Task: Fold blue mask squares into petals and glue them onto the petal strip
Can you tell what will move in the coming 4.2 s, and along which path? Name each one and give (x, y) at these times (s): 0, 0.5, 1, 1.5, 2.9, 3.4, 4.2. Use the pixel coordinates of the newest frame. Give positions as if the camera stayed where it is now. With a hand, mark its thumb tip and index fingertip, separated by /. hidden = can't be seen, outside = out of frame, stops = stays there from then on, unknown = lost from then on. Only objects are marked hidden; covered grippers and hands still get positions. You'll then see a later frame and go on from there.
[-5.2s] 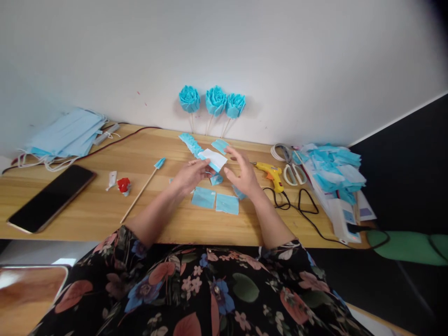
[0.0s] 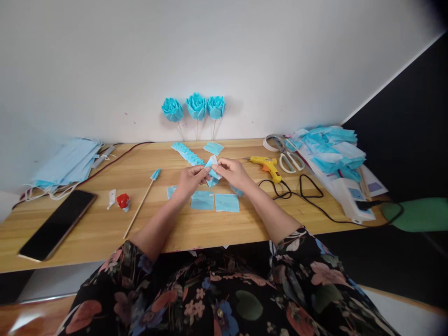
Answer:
yellow hot glue gun: (268, 165) (268, 165) (268, 165) (268, 165) (260, 141) (243, 157) (240, 158)
right hand: (212, 166)/(222, 173) (215, 161)/(217, 166) (212, 166)/(209, 157) (230, 152)/(227, 141) (252, 152)/(247, 153) (241, 162)/(237, 171) (238, 163)/(238, 174)

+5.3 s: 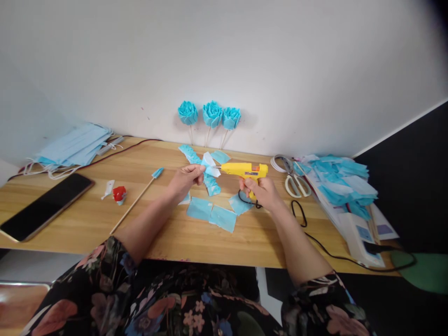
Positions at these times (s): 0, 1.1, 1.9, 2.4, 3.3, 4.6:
yellow hot glue gun: (247, 172) (242, 178) (249, 171) (248, 172) (248, 173) (259, 174)
left hand: (208, 167)/(201, 179) (201, 161)/(195, 175) (211, 169)/(201, 183) (209, 169)/(201, 183) (209, 167)/(200, 181) (206, 166)/(199, 179)
right hand: (242, 178)/(243, 189) (238, 185)/(239, 190) (245, 176)/(244, 187) (244, 176)/(245, 187) (244, 178)/(245, 188) (258, 175)/(240, 185)

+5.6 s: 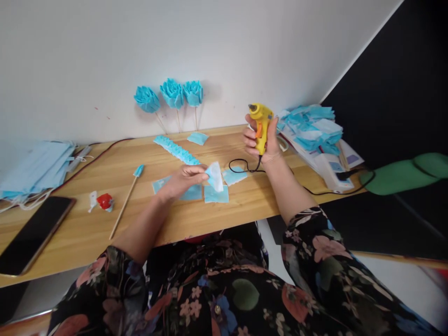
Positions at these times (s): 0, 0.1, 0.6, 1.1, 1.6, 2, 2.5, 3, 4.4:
blue and white mask square: (215, 176) (224, 189) (230, 187) (202, 163) (196, 165) (190, 165) (189, 166) (190, 167) (198, 157)
yellow hot glue gun: (260, 121) (262, 122) (267, 138) (253, 151) (253, 151) (255, 153) (246, 144) stops
left hand: (208, 175)/(206, 181) (223, 189)/(218, 193) (230, 187)/(221, 192) (197, 163)/(197, 171) (190, 165)/(191, 172) (184, 165)/(186, 172) (183, 165)/(185, 173) (185, 167)/(183, 176) (193, 156)/(194, 165)
right hand: (272, 114)/(251, 120) (267, 112)/(247, 119) (259, 131)/(257, 144) (260, 142)/(261, 152) (266, 182)/(263, 179) (267, 172)/(263, 150) (247, 160)/(254, 145) (256, 162)/(255, 155) (210, 154)/(203, 157)

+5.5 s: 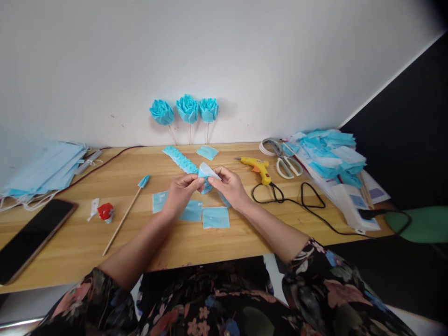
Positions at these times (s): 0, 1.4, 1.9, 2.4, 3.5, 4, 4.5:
blue and white mask square: (208, 174) (205, 174) (209, 176) (210, 177) (206, 183) stops
right hand: (208, 177)/(211, 179) (210, 179)/(209, 155) (208, 182)/(207, 156) (209, 183)/(206, 158) (207, 189)/(200, 168) (208, 186)/(203, 165) (214, 171)/(209, 155)

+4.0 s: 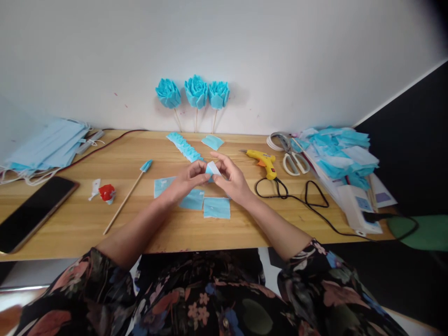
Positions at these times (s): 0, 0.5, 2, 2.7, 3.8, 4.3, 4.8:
blue and white mask square: (212, 170) (211, 172) (209, 174) (205, 160) (208, 158) (213, 161) (215, 162)
left hand: (214, 175)/(210, 174) (210, 174)/(205, 176) (210, 173)/(203, 174) (203, 164)/(200, 164) (206, 164)/(202, 175) (210, 168)/(203, 181) (210, 168)/(207, 174)
right hand: (212, 177)/(208, 154) (220, 161)/(215, 145) (224, 159)/(227, 136) (219, 160)/(214, 154) (214, 167)/(213, 148) stops

